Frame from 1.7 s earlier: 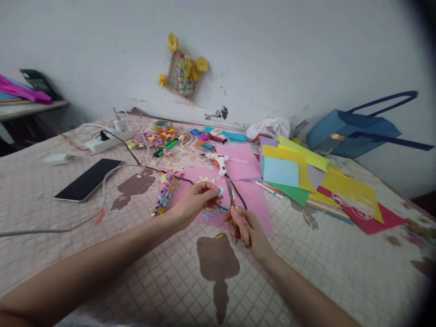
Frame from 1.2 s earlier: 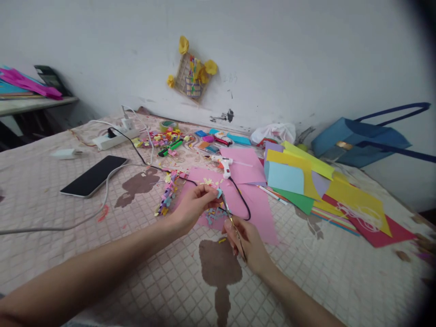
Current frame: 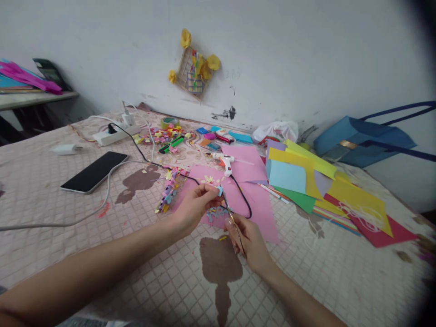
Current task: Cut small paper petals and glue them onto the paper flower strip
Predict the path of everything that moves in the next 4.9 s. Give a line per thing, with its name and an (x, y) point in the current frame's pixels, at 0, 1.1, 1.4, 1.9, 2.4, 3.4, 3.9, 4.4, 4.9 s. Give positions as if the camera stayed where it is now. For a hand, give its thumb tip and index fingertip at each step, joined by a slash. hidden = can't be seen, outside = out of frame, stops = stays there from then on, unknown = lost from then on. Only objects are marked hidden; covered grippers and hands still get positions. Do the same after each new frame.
gold-handled scissors: (231, 217) (232, 217) (235, 214) (235, 214) (233, 217) (232, 217) (232, 216) (232, 217) (237, 210)
small light blue paper piece: (220, 191) (219, 191) (220, 193) (221, 193) (220, 190) (220, 191) (221, 191) (220, 190) (230, 205)
left hand: (221, 191)/(217, 195) (221, 190)/(216, 192) (222, 191)/(217, 195) (224, 194)/(219, 197) (221, 191)/(216, 193) (221, 191)/(217, 194) (220, 192)/(218, 195) (220, 191)/(217, 194) (230, 205)/(229, 206)
right hand: (226, 219)/(228, 233) (228, 220)/(230, 235) (230, 216)/(228, 231) (231, 215)/(228, 231) (227, 219)/(230, 234) (226, 219)/(228, 234) (227, 219)/(230, 235) (226, 220)/(230, 235) (239, 209)/(228, 226)

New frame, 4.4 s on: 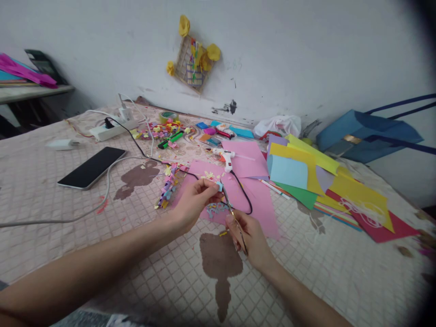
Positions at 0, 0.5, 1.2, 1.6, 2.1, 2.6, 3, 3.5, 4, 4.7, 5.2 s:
gold-handled scissors: (232, 213) (238, 206) (253, 202) (243, 207) (236, 213) stops
small light blue paper piece: (220, 186) (230, 201) (234, 211) (227, 193) (221, 186) stops
left hand: (220, 187)/(216, 190) (230, 201)/(229, 202) (234, 209)/(233, 213) (226, 194)/(222, 198) (222, 186)/(218, 191) (223, 187)/(217, 191) (222, 187)/(217, 190) (221, 186)/(215, 188) (222, 185)/(215, 188) (221, 185)/(216, 189) (223, 188)/(219, 191)
right hand: (226, 216)/(230, 231) (239, 205)/(229, 222) (239, 209)/(241, 217) (238, 209)/(235, 225) (230, 216)/(233, 230) (229, 217)/(234, 231) (230, 216)/(236, 231) (229, 216)/(236, 231) (230, 217)/(235, 232) (231, 216)/(230, 231) (231, 215)/(230, 231)

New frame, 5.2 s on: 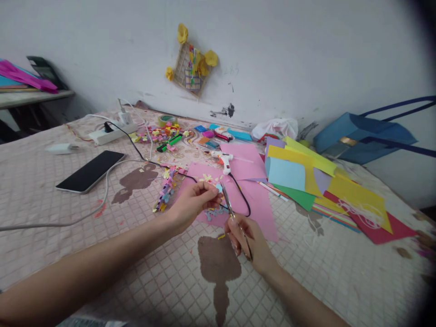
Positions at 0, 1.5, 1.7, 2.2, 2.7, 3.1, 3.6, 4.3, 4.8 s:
gold-handled scissors: (232, 214) (245, 205) (241, 207) (245, 205) (238, 212) (235, 217) stops
small light blue paper piece: (219, 188) (227, 205) (230, 225) (229, 215) (222, 195) (220, 191) stops
left hand: (221, 191)/(216, 194) (228, 208)/(223, 211) (232, 228)/(227, 229) (230, 214)/(227, 217) (223, 196)/(218, 200) (221, 192)/(215, 196) stops
right hand: (229, 218)/(228, 233) (238, 208)/(236, 221) (231, 215)/(234, 223) (233, 214)/(236, 221) (232, 215)/(233, 229) (227, 220)/(236, 233) stops

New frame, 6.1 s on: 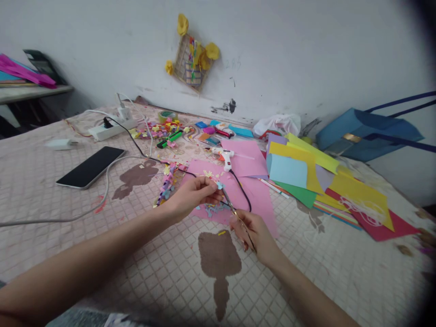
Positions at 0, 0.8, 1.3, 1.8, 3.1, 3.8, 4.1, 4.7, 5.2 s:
small light blue paper piece: (220, 185) (219, 186) (219, 186) (218, 185) (215, 188) (215, 188) (213, 190) (213, 193) (212, 196)
left hand: (220, 186)/(215, 191) (219, 185)/(215, 189) (218, 183)/(215, 187) (218, 185)/(214, 189) (217, 187)/(212, 189) (217, 188)/(212, 190) (215, 189)/(210, 190) (215, 191)/(210, 192) (214, 196)/(209, 195)
right hand: (230, 215)/(236, 232) (229, 216)/(237, 232) (229, 215)/(237, 232) (228, 215)/(236, 232) (232, 218)/(233, 234) (230, 219)/(236, 234) (229, 221)/(238, 235) (235, 220)/(236, 238) (236, 223)/(241, 239)

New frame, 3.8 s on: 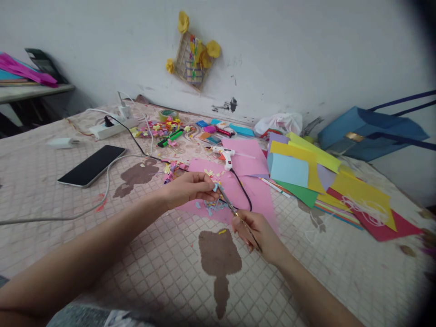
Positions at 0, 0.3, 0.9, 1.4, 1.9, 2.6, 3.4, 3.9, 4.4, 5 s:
gold-handled scissors: (236, 213) (236, 213) (237, 216) (238, 217) (238, 218) (241, 208) (244, 202) (246, 201) (233, 212) (233, 212)
small light blue paper piece: (215, 187) (214, 188) (213, 191) (212, 194) (212, 195) (219, 192) (229, 207) (230, 204) (222, 187) (221, 186)
left hand: (218, 187)/(213, 189) (215, 188)/(210, 189) (216, 190)/(211, 191) (214, 194)/(210, 194) (214, 195)/(210, 195) (219, 190)/(215, 193) (232, 213)/(228, 213) (230, 204)/(225, 206) (222, 187)/(217, 191) (221, 187)/(216, 190)
right hand: (231, 218)/(237, 233) (230, 220)/(238, 234) (235, 219)/(237, 237) (236, 222)/(241, 238) (235, 223)/(243, 238) (238, 210)/(235, 225) (233, 211)/(233, 215) (234, 208)/(235, 216) (229, 214)/(231, 231) (228, 215)/(230, 230)

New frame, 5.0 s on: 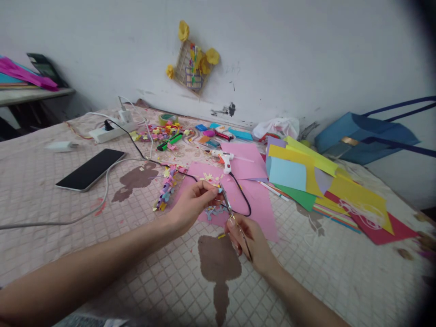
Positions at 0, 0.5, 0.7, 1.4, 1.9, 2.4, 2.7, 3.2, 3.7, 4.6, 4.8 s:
gold-handled scissors: (232, 216) (232, 217) (232, 216) (233, 216) (236, 214) (236, 215) (236, 215) (236, 215) (236, 215) (269, 199) (270, 199)
small light blue paper piece: (220, 190) (220, 190) (220, 190) (220, 190) (221, 190) (221, 190) (221, 190) (221, 190) (221, 189) (212, 193) (217, 199)
right hand: (228, 219)/(230, 234) (227, 220)/(232, 235) (227, 218)/(231, 233) (228, 217)/(229, 234) (232, 218)/(235, 235) (231, 219)/(238, 235) (231, 219)/(239, 236) (231, 220)/(237, 235) (231, 219)/(239, 236) (266, 204)/(271, 208) (265, 205)/(270, 209)

